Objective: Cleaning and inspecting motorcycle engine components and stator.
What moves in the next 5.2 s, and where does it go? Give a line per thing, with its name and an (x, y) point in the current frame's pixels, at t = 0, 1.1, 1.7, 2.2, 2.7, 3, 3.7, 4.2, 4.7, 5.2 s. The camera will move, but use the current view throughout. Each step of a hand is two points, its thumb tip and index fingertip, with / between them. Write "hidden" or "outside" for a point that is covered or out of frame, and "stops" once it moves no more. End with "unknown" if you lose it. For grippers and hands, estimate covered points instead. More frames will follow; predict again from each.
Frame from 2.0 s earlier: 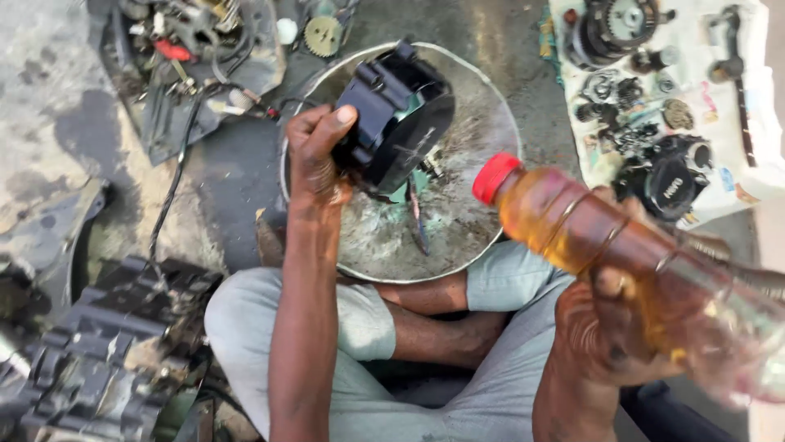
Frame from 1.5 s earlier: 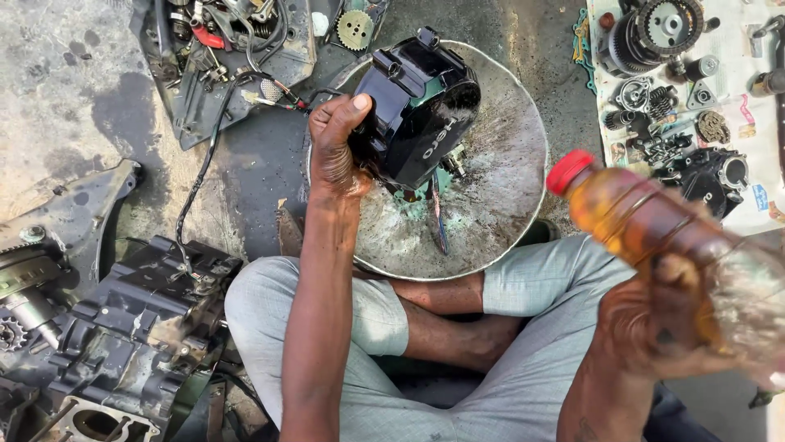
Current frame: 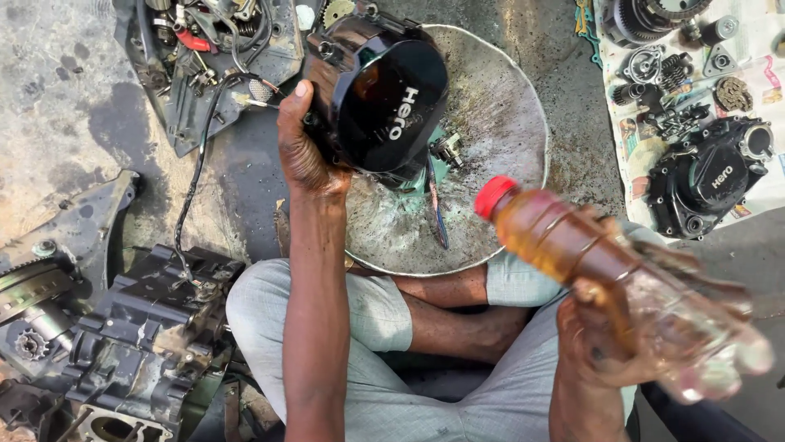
black Hero stator cover: (375, 96) (357, 91) (332, 87) (339, 104) (337, 103) (335, 107) (339, 111) (335, 105) (329, 114) (330, 133)
red-capped plastic bottle of amber liquid: (619, 285) (636, 274) (608, 306) (589, 282) (574, 282) (588, 273) (550, 257) (638, 267) (678, 257) (651, 274)
left hand: (303, 90)/(319, 80) (272, 87)/(298, 92) (239, 86)/(270, 65) (248, 96)/(285, 76) (249, 98)/(288, 80) (250, 100)/(288, 81) (255, 104)/(291, 85) (247, 101)/(281, 79) (251, 104)/(278, 79) (246, 117)/(267, 80)
right hand: (612, 343)/(669, 325) (665, 290)/(705, 254) (566, 299)/(606, 254) (552, 283)/(602, 238) (542, 277)/(598, 233) (574, 272)/(630, 244) (541, 277)/(592, 235) (637, 293)/(729, 296) (671, 249)/(766, 234) (661, 256)/(705, 245)

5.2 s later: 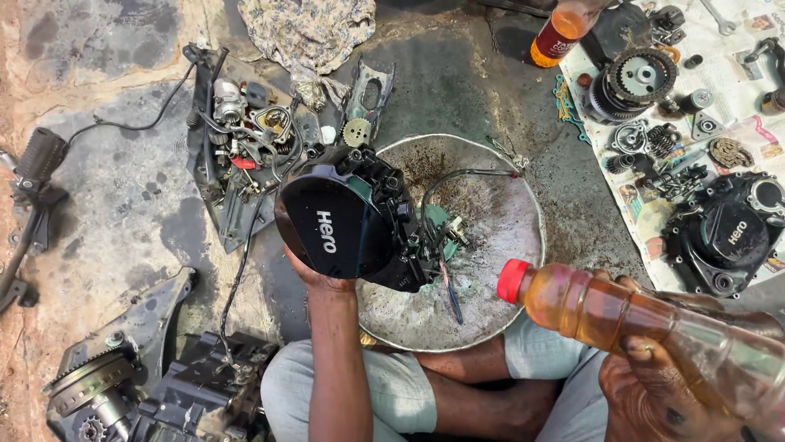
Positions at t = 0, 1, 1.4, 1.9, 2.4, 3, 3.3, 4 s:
black Hero stator cover: (348, 219) (262, 179) (387, 220) (401, 233) (389, 234) (416, 247) (431, 257) (425, 250)
red-capped plastic bottle of amber liquid: (644, 329) (650, 267) (662, 280) (638, 278) (596, 268) (583, 243) (578, 254) (606, 306)
left hand: (283, 213)/(298, 184) (260, 250)/(237, 222) (451, 276)/(429, 266) (413, 235)/(400, 248) (409, 210)/(386, 232) (449, 271)/(394, 238) (446, 293)/(426, 219) (385, 288)/(420, 283)
right hand: (648, 310)/(692, 296) (689, 272)/(665, 249) (685, 282)/(670, 261) (664, 284)/(660, 257) (637, 270)/(603, 251) (615, 254)/(584, 237) (614, 253)/(583, 238) (607, 322)/(631, 275)

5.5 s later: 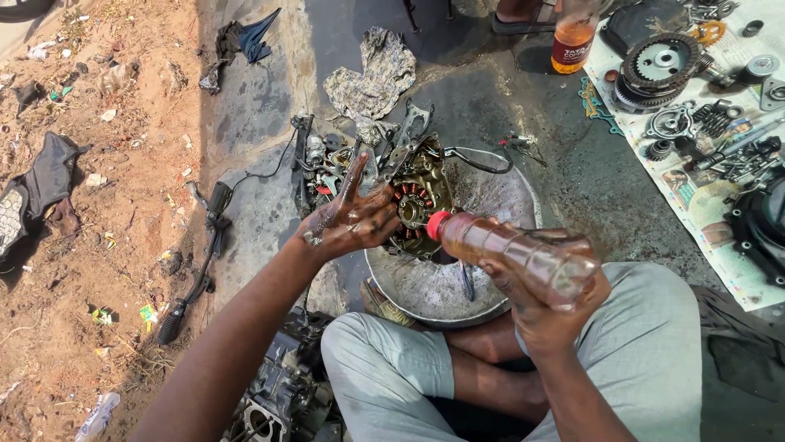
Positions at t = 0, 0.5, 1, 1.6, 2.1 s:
black Hero stator cover: (415, 200) (425, 208) (426, 218) (420, 223) (418, 225)
red-capped plastic bottle of amber liquid: (513, 255) (535, 222) (520, 235) (557, 230) (556, 228)
left hand: (369, 217)/(390, 220) (374, 220)/(401, 223) (377, 208)/(407, 215) (364, 208)/(394, 212) (353, 211)/(395, 223)
right hand: (497, 269)/(539, 247) (532, 229)/(570, 218) (502, 239)/(539, 233) (541, 232)/(584, 233) (537, 229)/(576, 225)

